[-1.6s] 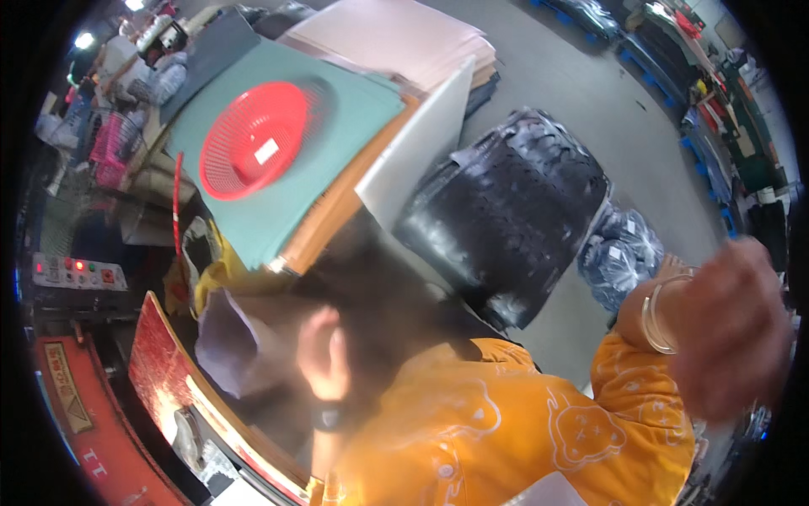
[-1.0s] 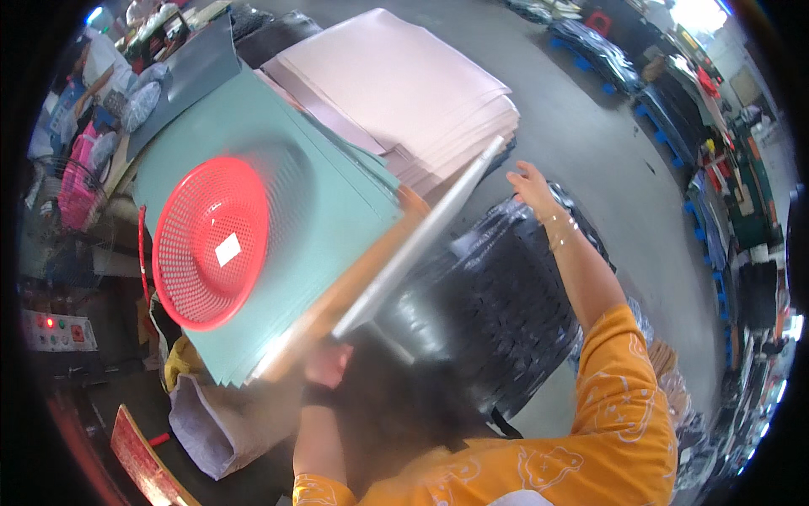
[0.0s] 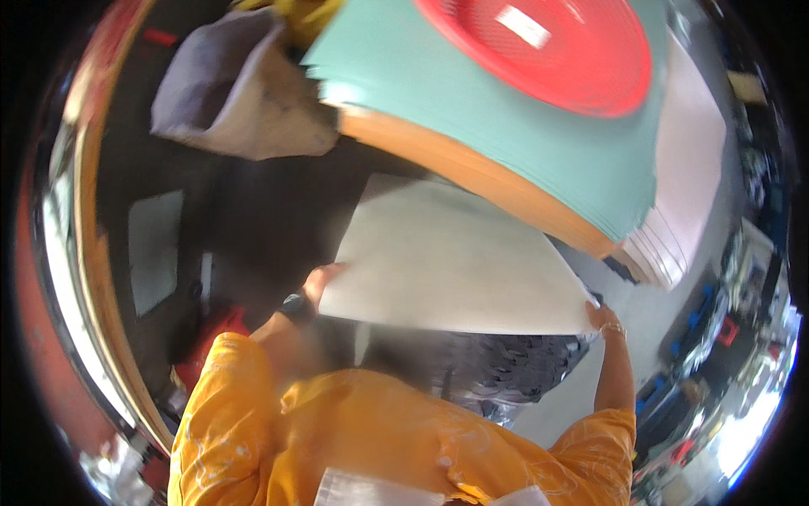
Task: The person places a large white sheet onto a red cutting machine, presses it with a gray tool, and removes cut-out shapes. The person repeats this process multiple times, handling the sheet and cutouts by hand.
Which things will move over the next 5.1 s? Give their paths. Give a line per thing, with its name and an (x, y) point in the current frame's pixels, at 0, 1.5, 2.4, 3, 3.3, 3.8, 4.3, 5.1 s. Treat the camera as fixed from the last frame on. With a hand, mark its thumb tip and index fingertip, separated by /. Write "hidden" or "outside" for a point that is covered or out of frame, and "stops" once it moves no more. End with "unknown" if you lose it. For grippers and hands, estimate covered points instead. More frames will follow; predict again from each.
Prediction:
stiff white board: (449, 266) (320, 265) (338, 257) (310, 235) (310, 235) (310, 235) hidden hidden
left hand: (349, 285)/(355, 279) (329, 331)/(325, 332) (340, 333)/(339, 337) (380, 362)/(379, 356) (316, 379)/(324, 376) (245, 338)/(253, 335) (262, 263)/(267, 261) (386, 182)/(380, 189)
right hand: (586, 303)/(603, 309) (383, 227)/(401, 219) (409, 253)/(413, 244) (403, 348)/(399, 335) (383, 371)/(376, 358) (321, 334)/(320, 313) (534, 273)/(530, 266) (638, 205)/(630, 206)

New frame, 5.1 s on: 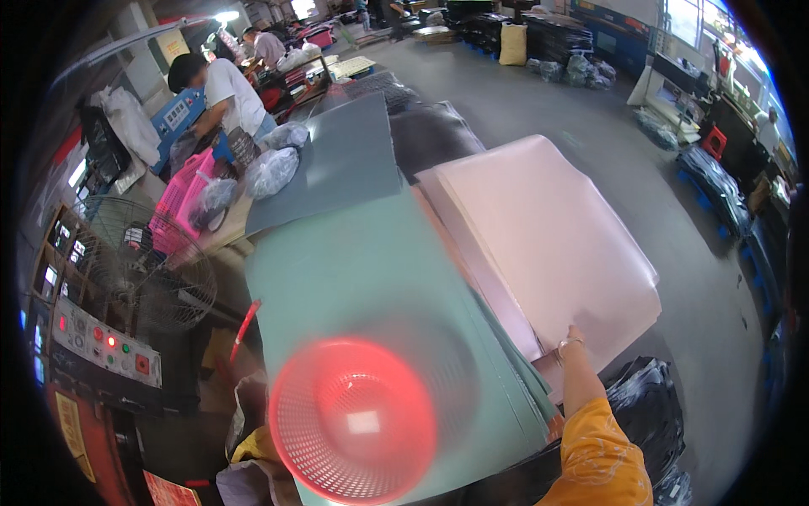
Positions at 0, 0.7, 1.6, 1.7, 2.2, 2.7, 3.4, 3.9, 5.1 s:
large pale pink sheet: (550, 240) (707, 232) hidden hidden hidden hidden hidden hidden hidden
left hand: outside (400, 504)/outside outside outside unknown

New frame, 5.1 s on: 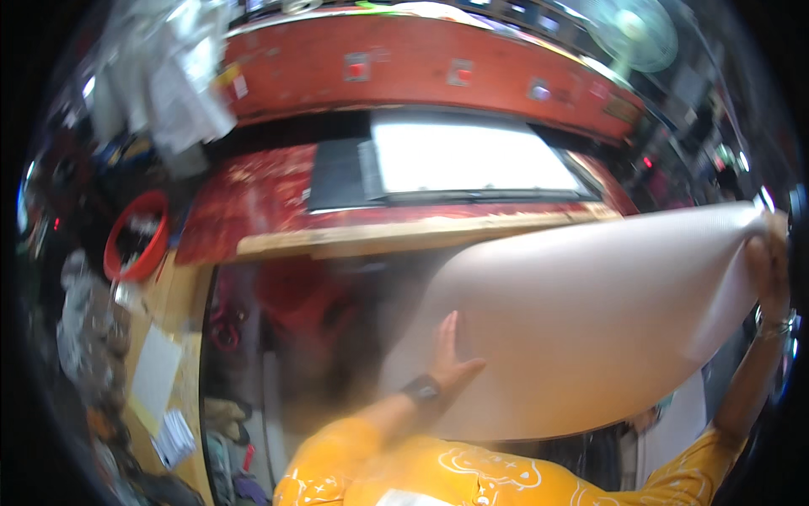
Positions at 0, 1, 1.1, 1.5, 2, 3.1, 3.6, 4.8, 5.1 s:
large pale pink sheet: (575, 329) (596, 213) (573, 171) (484, 206) (482, 199) (483, 173) (476, 180) (469, 166) (469, 166)
gray sole-shaped cutting die: (584, 177) (584, 177) (584, 177) (584, 177) (584, 177) (584, 177) (573, 169) (431, 149) (415, 149)
left hand: (482, 360)/(452, 314) (493, 302)/(495, 299) (446, 248)/(447, 238) (403, 241)/(409, 250) (372, 119)/(360, 115) (362, 168)/(352, 160) (365, 170)/(354, 163) (408, 192)/(400, 176) (410, 193)/(401, 176)

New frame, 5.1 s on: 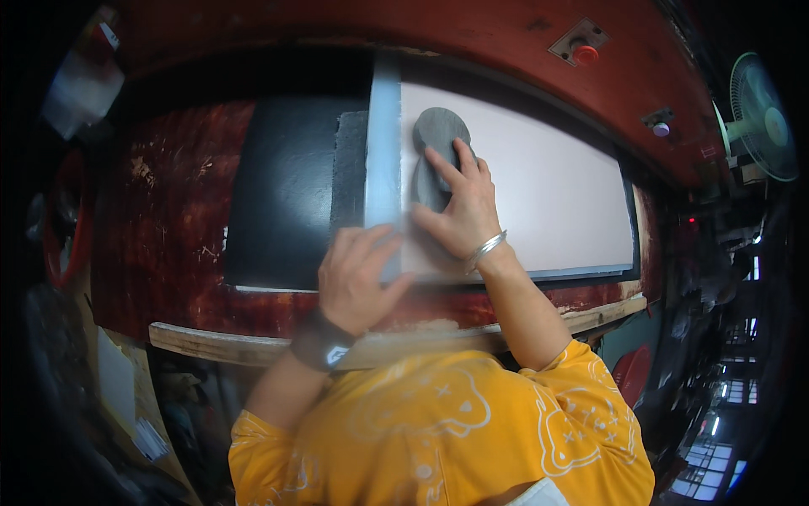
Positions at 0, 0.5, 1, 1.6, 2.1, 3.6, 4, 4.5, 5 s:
gray sole-shaped cutting die: (440, 171) (436, 170) (431, 204) hidden hidden (475, 341) (478, 346) (470, 372) (462, 390)
red sliding press table with wooden edge: (423, 314) (423, 314) (441, 317) (470, 311) (460, 309) (448, 433) (447, 432) (477, 423) (465, 420)
right hand: (420, 208)/(427, 152) (409, 211)/(420, 153) (578, 205)/(604, 186) (684, 217)/(693, 229) (520, 334)/(527, 310) (453, 363)/(468, 320) (464, 359)/(486, 314) (681, 301)/(690, 307) (512, 416)/(515, 399)

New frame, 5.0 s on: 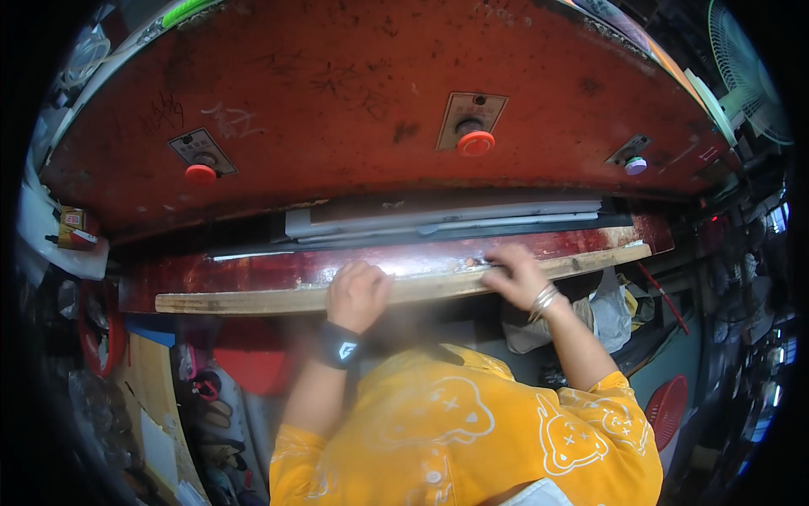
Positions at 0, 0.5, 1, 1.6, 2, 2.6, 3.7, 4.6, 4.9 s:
gray sole-shaped cutting die: (391, 199) (392, 227) (393, 255) (461, 263) (463, 275) hidden (452, 354) (514, 377) (514, 392)
red sliding press table with wooden edge: (417, 266) (414, 266) (427, 352) (426, 377) (430, 376) (444, 378) (452, 435) (455, 458) (462, 462)
left hand: (388, 276)/(380, 280) (391, 276)/(382, 280) (408, 375)/(395, 377) (415, 404)/(404, 404) (411, 398)/(400, 400) (404, 390)/(390, 392) (415, 451)/(401, 456) (420, 482)/(411, 485) (417, 479)/(406, 482)
right hand: (489, 279)/(486, 256) (480, 291)/(479, 262) (377, 270)/(388, 210) (447, 289)/(452, 238) (527, 246)/(550, 211) (648, 285)/(668, 274) (441, 376)/(462, 321) (504, 387)/(521, 348) (652, 347)/(687, 335)

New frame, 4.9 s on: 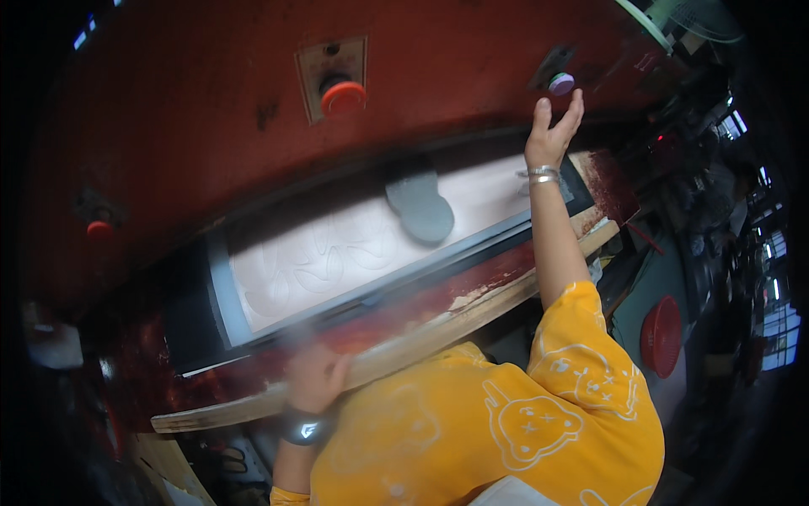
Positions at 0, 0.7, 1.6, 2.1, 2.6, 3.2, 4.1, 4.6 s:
gray sole-shaped cutting die: (420, 205) hidden (400, 197) (456, 172) (462, 190) (462, 190) (462, 190) (474, 157)
red sliding press table with wooden edge: (398, 323) (412, 320) (413, 313) (420, 309) (416, 310) (433, 307) stops
left hand: (347, 355)/(336, 364) (341, 346)/(330, 362) (341, 349)/(331, 364) (346, 352)/(337, 368) (375, 354)/(369, 360) (369, 349)/(364, 357) (364, 345)/(356, 356) (374, 353)/(363, 362)
right hand: (536, 97)/(577, 86) (479, 319)/(476, 293) (396, 222)/(406, 166) (450, 192)/(447, 151) (489, 149)/(505, 117) (539, 230)/(544, 211) (495, 233)/(493, 207) (485, 188)/(480, 155)

